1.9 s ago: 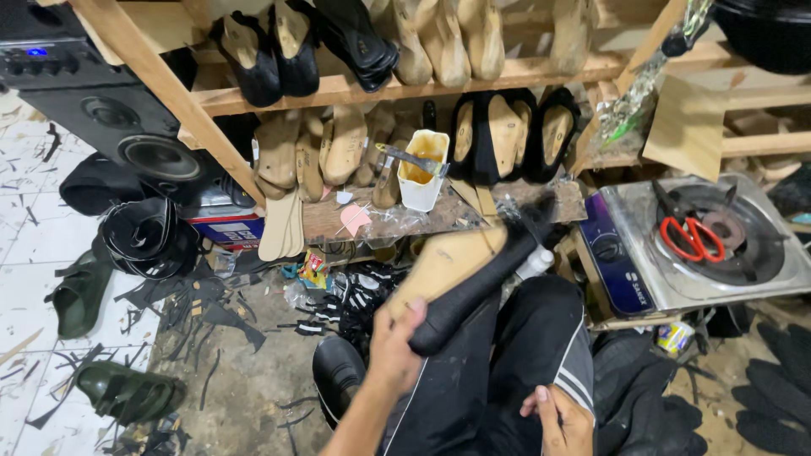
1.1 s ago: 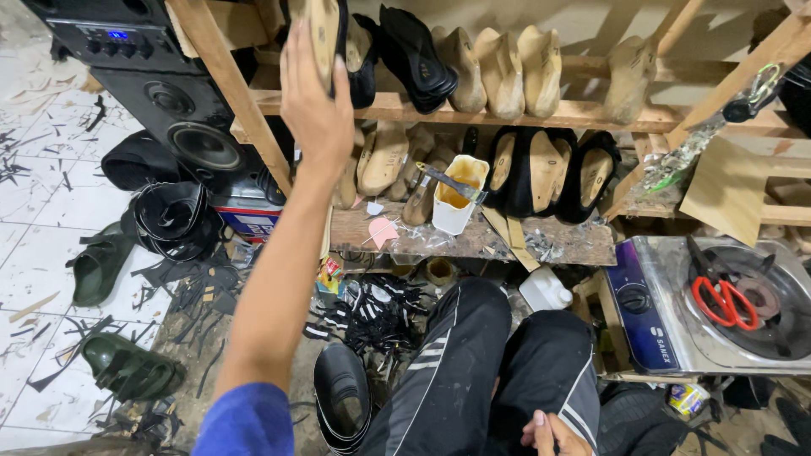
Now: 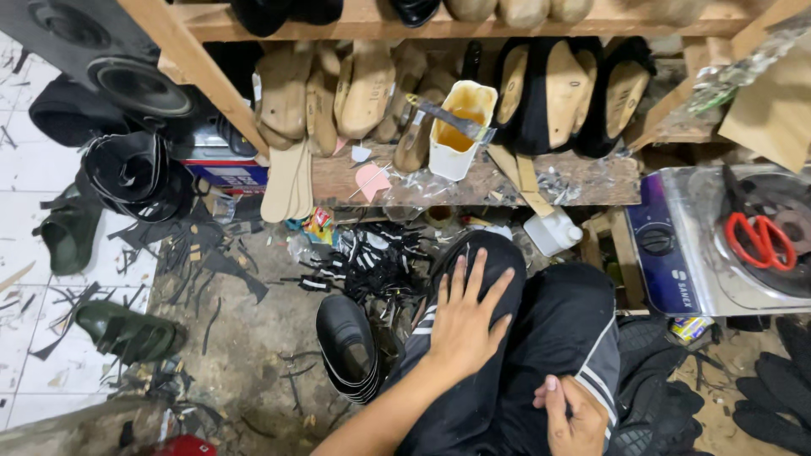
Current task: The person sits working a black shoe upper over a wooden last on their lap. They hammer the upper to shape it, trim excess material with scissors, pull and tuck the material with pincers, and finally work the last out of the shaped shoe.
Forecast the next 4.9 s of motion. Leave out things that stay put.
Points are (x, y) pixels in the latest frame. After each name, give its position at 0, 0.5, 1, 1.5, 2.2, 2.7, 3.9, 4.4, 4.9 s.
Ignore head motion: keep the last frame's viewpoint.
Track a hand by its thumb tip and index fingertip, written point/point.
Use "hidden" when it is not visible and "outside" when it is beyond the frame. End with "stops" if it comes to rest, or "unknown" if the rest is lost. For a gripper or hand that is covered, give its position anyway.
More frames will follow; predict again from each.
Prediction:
bare wooden shoe last marked 2201: (365, 89) (365, 89) (369, 75) (379, 200) (518, 314) (528, 311) (525, 309) (508, 302) (513, 304)
black and tan insole: (416, 8) (416, 8) (416, 8) (416, 8) (416, 8) (416, 8) (416, 8) outside outside
left hand: (508, 322)/(510, 274) (444, 208)/(445, 207) (388, 106)/(356, 66) (375, 239)/(369, 220) (464, 315)/(448, 274) (447, 295)/(443, 266) (466, 274)/(475, 260) unknown
right hand: (554, 377)/(545, 392) (581, 369)/(560, 383) (570, 365)/(551, 381) (544, 354)/(532, 370) (560, 370)/(554, 310) (560, 350)/(578, 320) (539, 341)/(562, 314) stops

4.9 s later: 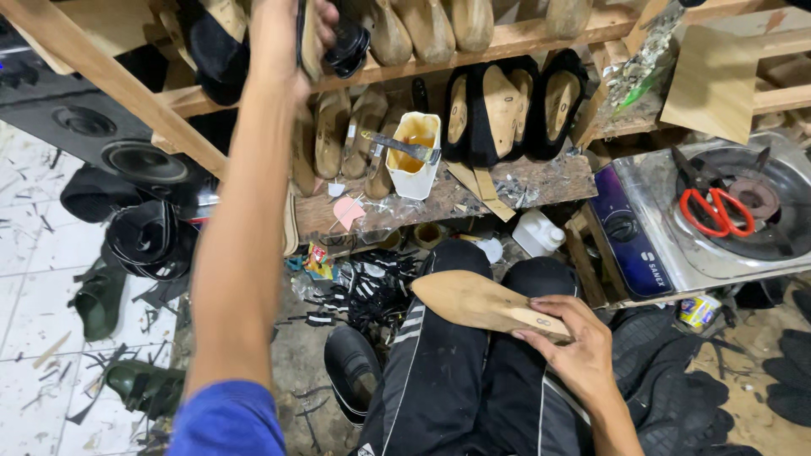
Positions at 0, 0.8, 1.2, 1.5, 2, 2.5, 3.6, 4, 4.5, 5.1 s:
bare wooden shoe last marked 2201: (488, 305) (528, 325) (507, 326) (505, 328) (485, 319) (461, 281) (525, 296) (513, 298) (510, 298) (511, 306)
black and tan insole: (310, 38) (423, 270) (456, 280) (461, 273) (447, 269) hidden (521, 280) (516, 287) (514, 288) (511, 303)
left hand: outside (432, 296)/(431, 255) (439, 295)/(464, 261) (442, 294)/(480, 267) (471, 293)/(494, 271) (418, 229)/(476, 233) (523, 279)/(523, 236) (468, 307)/(457, 260) (464, 305)/(454, 263) (455, 315)/(444, 272)
right hand: (518, 333)/(532, 305) (526, 387)/(537, 352) (509, 395)/(524, 359) (509, 399)/(523, 362) (503, 396)/(521, 342) (492, 366)/(503, 318) (529, 314)/(536, 287) (521, 318)/(530, 294) (516, 321)/(523, 294) (601, 326)/(606, 322)

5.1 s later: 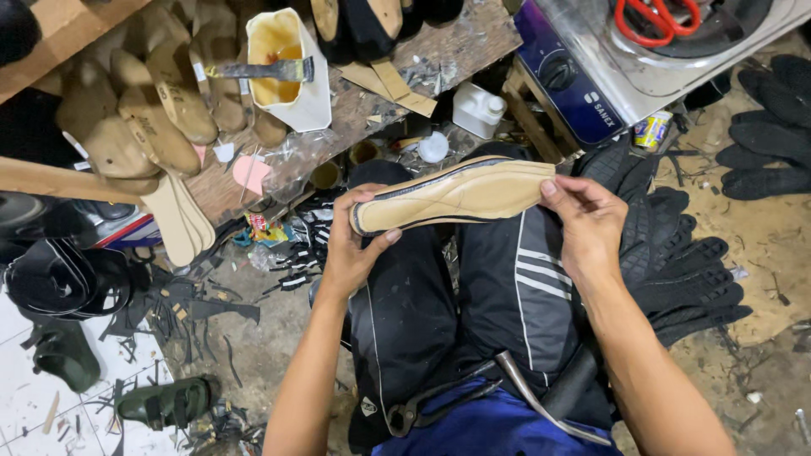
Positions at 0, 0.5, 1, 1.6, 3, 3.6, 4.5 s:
black and tan insole: (456, 196) (457, 206) (451, 188) (455, 184) (463, 186) (451, 193) (423, 194)
right hand: (549, 187)/(554, 181) (550, 198)/(558, 192) (549, 178)/(554, 180) (551, 172)/(556, 172) (565, 168)/(568, 165) (480, 41)/(475, 30) (415, 188)/(404, 171)

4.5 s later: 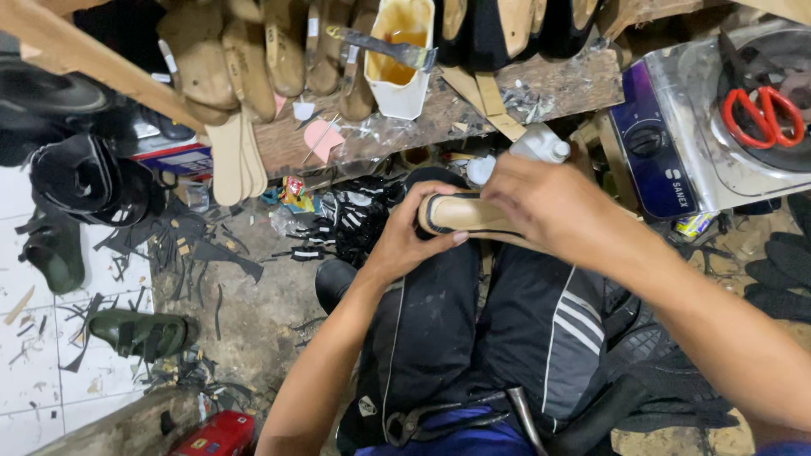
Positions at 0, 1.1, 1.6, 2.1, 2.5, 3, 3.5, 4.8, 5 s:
bare wooden shoe last marked 2201: (513, 231) (527, 221) (524, 220) (530, 223) (529, 220) (525, 224) (522, 226) (527, 222) (532, 219)
black and tan insole: (494, 217) (529, 217) (549, 218) (545, 219) (556, 218) (527, 218) (515, 217) (531, 216) (532, 213)
cobbler's hammer with black handle: (568, 433) (568, 433) (568, 433) (568, 433) (568, 433) (564, 426) (553, 271) (567, 388) (561, 439)
left hand: (464, 238)/(450, 191) (469, 237)/(455, 189) (469, 238)/(451, 187) (467, 242)/(452, 192) (465, 235)/(452, 187) (466, 234)/(453, 187) (470, 236)/(456, 188) (479, 243)/(509, 191) (551, 226)/(616, 209)
right hand: (502, 210)/(497, 190) (473, 205)/(471, 198) (456, 197)/(456, 189) (461, 225)/(450, 205) (471, 231)/(471, 203) (602, 421)/(577, 380) (527, 280)/(535, 263) (576, 396)/(578, 376) (594, 399)/(604, 396)

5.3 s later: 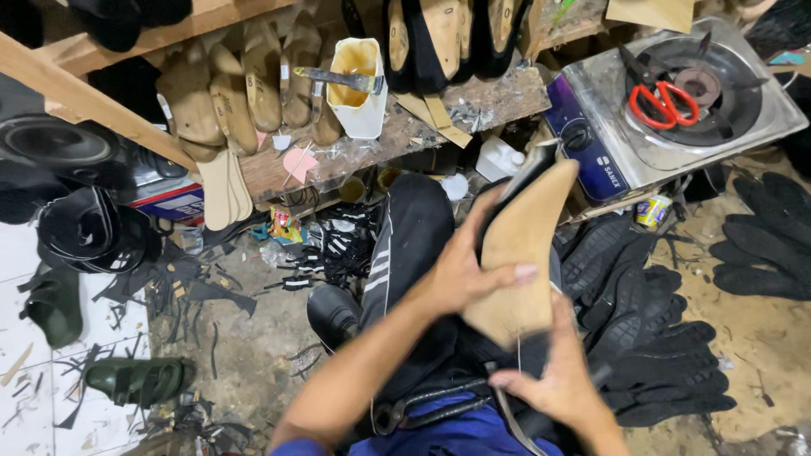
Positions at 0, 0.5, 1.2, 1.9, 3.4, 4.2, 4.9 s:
bare wooden shoe last marked 2201: (520, 253) (481, 284) (463, 261) (444, 286) (441, 333) (428, 339) (446, 276)
black and tan insole: (520, 181) (464, 194) (448, 174) (438, 195) (461, 257) (439, 268) (458, 259)
red-handled scissors: (653, 94) (653, 94) (653, 94) (649, 94) (507, 312) (505, 308) (620, 308)
left hand: (528, 275)/(527, 191) (474, 266)/(491, 208) (459, 215)/(452, 199) (431, 220)/(435, 212) (459, 294)/(463, 268) (464, 313)/(461, 292) (366, 240)/(368, 221)
right hand: (500, 372)/(542, 294) (474, 368)/(517, 312) (478, 360)/(501, 282) (653, 105)/(653, 83) (503, 320)/(515, 308) (503, 324)/(526, 316) (543, 326)/(569, 306)

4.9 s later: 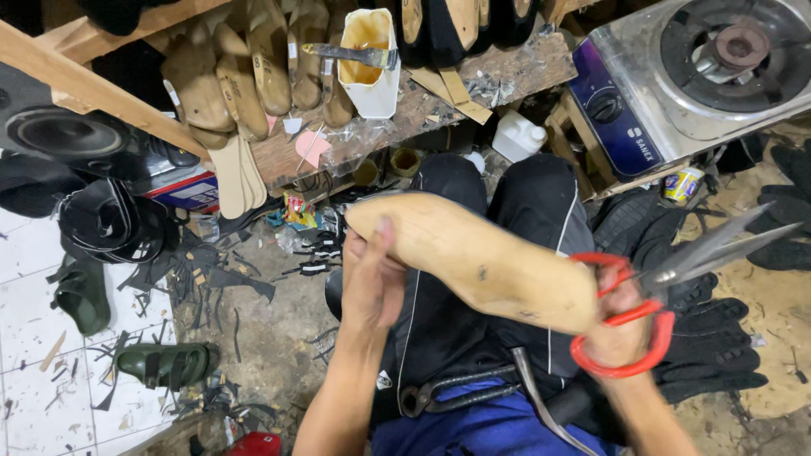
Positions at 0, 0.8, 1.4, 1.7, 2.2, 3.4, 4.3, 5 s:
bare wooden shoe last marked 2201: (471, 260) (384, 189) (358, 186) (365, 176) (385, 164) (432, 199) (465, 210) (493, 200)
black and tan insole: (484, 242) (503, 232) (495, 226) (499, 232) hidden hidden hidden hidden
red-handled scissors: (659, 289) (545, 266) (524, 288) (529, 288) (571, 241) (716, 70) stops
left hand: (387, 224)/(387, 205) (468, 254)/(445, 218) (463, 253)/(435, 215) (460, 252)/(436, 212) (460, 238)/(440, 200) (493, 232)/(479, 213) (544, 234)/(557, 182) (442, 192)/(424, 170)
right hand: (572, 308)/(600, 288) (540, 289)/(518, 279) (501, 294)/(521, 296) (511, 291)/(533, 299) (551, 248)/(574, 258) (551, 232)/(546, 229) (553, 220)/(563, 214) (574, 202)/(580, 205)

